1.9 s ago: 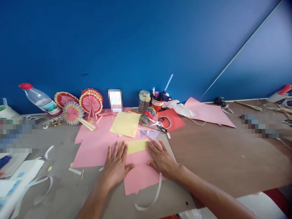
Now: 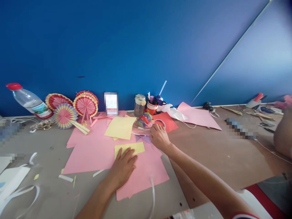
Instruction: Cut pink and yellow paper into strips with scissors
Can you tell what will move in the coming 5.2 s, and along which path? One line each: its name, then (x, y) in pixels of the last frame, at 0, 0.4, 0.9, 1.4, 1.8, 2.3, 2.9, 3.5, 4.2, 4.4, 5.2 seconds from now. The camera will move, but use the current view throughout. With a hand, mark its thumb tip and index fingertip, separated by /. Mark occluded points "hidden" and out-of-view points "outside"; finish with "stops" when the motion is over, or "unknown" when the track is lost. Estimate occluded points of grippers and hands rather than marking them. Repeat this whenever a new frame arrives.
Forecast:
silver utility knife: (147, 130) (151, 130) (163, 127) (149, 132) (153, 138) (162, 140) (155, 144) (154, 146) (153, 150) (154, 150) (152, 149)
left hand: (132, 163)/(137, 157) (132, 163)/(137, 157) (132, 164)/(138, 157) (132, 164)/(137, 157) (132, 164)/(138, 157) (132, 155)/(135, 146) (135, 157)/(138, 153) (140, 146)/(141, 149) (138, 145)/(139, 148) (138, 146)/(139, 148) (139, 145)/(141, 143)
right hand: (152, 133)/(151, 132) (156, 132)/(156, 132) (157, 135)/(155, 131) (151, 136)/(149, 137) (157, 149)/(157, 144) (162, 151)/(163, 151) (160, 150)/(161, 154) (153, 147)/(156, 151) (163, 153)/(154, 149) (163, 153)/(154, 149) (161, 149)/(152, 148)

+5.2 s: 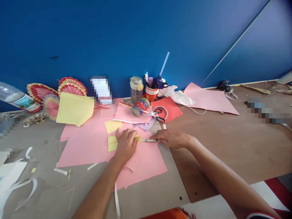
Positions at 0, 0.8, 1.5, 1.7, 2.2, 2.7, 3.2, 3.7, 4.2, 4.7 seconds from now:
silver utility knife: (150, 141) (149, 142) (150, 140) (150, 140) (148, 142) (148, 143) (147, 144) (143, 144) stops
left hand: (135, 137)/(138, 134) (136, 137)/(138, 130) (134, 137)/(136, 137) (134, 137)/(136, 137) (134, 137)/(137, 138) (134, 137)/(137, 137) (135, 137)/(138, 137) (135, 137)/(138, 137) (129, 138)/(136, 131) (124, 146)/(135, 143)
right hand: (160, 140)/(150, 139) (162, 142)/(151, 140) (162, 142)/(151, 139) (162, 142)/(151, 138) (158, 143)/(147, 140) (156, 143)/(147, 140) (156, 143)/(147, 141) (152, 146)/(142, 143) (151, 146)/(142, 143) (154, 146)/(142, 143)

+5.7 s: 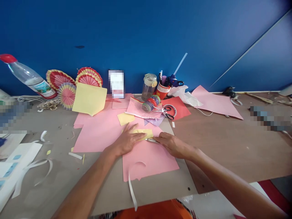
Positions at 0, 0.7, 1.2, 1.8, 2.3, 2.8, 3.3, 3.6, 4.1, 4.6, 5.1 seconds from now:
silver utility knife: (153, 141) (151, 143) (149, 144) (147, 145) (143, 147) (139, 148) (140, 148) (138, 148) (138, 148) (138, 149) (141, 150)
left hand: (137, 138)/(147, 135) (140, 141)/(147, 137) (139, 143)/(148, 137) (131, 144)/(139, 144) (129, 144)/(139, 144) (130, 144)/(140, 144) (122, 145)/(135, 145) (122, 144)/(135, 144) (125, 145)/(136, 144) (122, 145)/(136, 144) (123, 146)/(136, 144)
right hand: (164, 143)/(153, 140) (162, 144)/(150, 142) (159, 145)/(148, 143) (158, 146)/(146, 144) (153, 147)/(142, 145) (150, 150)/(139, 147) (150, 149)/(139, 147) (149, 149)/(138, 147) (149, 149)/(137, 147) (147, 149)/(137, 148) (151, 149)/(139, 149)

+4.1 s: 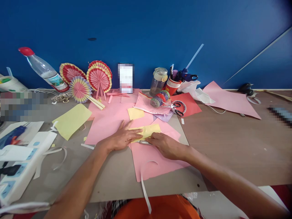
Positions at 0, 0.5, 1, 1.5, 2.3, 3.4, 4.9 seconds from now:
long folded yellow paper: (145, 132) (145, 132) (146, 132) (145, 132) (146, 132) (144, 131) (152, 116)
silver utility knife: (146, 142) (145, 143) (149, 144) (145, 147) (147, 144) (161, 119) (184, 109)
left hand: (133, 138)/(143, 138) (130, 139)/(143, 138) (130, 140)/(144, 139) (131, 140)/(144, 138) (134, 138)/(144, 137) (134, 130)/(138, 124) (142, 123)/(146, 123)
right hand: (157, 143)/(145, 141) (155, 143)/(145, 142) (159, 144)/(147, 143) (160, 147)/(147, 147) (158, 144)/(148, 144) (168, 126)/(161, 119) (173, 110)/(168, 113)

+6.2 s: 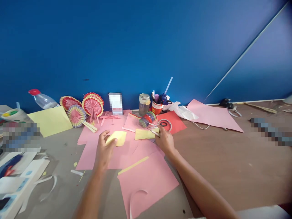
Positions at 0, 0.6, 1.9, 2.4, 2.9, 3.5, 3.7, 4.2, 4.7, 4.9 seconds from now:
long folded yellow paper: (146, 134) (131, 155) stops
silver utility knife: (155, 133) (159, 141) (154, 156) (152, 153) (154, 152) (153, 152) (152, 152) (157, 146) stops
small yellow paper piece: (117, 138) (148, 149) (150, 163) (150, 163) (152, 162) (152, 163) stops
left hand: (115, 137)/(110, 130) (142, 157)/(135, 144) (144, 192)/(146, 167) (147, 180)/(146, 168) (146, 180)/(147, 166) (147, 180)/(148, 168) stops
right hand: (158, 134)/(157, 125) (156, 149)/(153, 145) (159, 159)/(153, 149) (156, 157)/(152, 150) (159, 157)/(152, 150) (160, 158)/(153, 151) (160, 159)/(153, 152) (161, 154)/(154, 149) (158, 151)/(155, 150) (160, 153)/(159, 152)

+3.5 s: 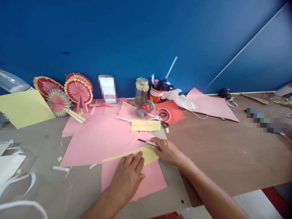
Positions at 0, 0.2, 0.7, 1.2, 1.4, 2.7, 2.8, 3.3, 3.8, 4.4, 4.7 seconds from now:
silver utility knife: (150, 143) (149, 144) (155, 137) (155, 136) (156, 136) (153, 143) (155, 139) (157, 138) (149, 142) (143, 150) (159, 137)
small yellow paper piece: (149, 155) (149, 155) (151, 154) (151, 154) (151, 153) (150, 153) (151, 152) (152, 153) (155, 156) (156, 166) (155, 163)
left hand: (143, 172)/(144, 160) (143, 172)/(144, 160) (142, 172)/(144, 160) (141, 172)/(144, 161) (142, 172)/(145, 162) (141, 171)/(146, 160) (141, 170)/(146, 159) (140, 170)/(148, 162) (142, 180)/(155, 174) (143, 172)/(151, 168) (144, 171)/(149, 165)
right hand: (158, 149)/(150, 142) (157, 150)/(150, 143) (159, 145)/(152, 140) (156, 142)/(152, 141) (158, 144)/(156, 143) (159, 148)/(160, 149) (160, 145)/(160, 147) (160, 145)/(160, 145) (155, 148)/(152, 145) (149, 154)/(148, 154) (161, 144)/(159, 145)

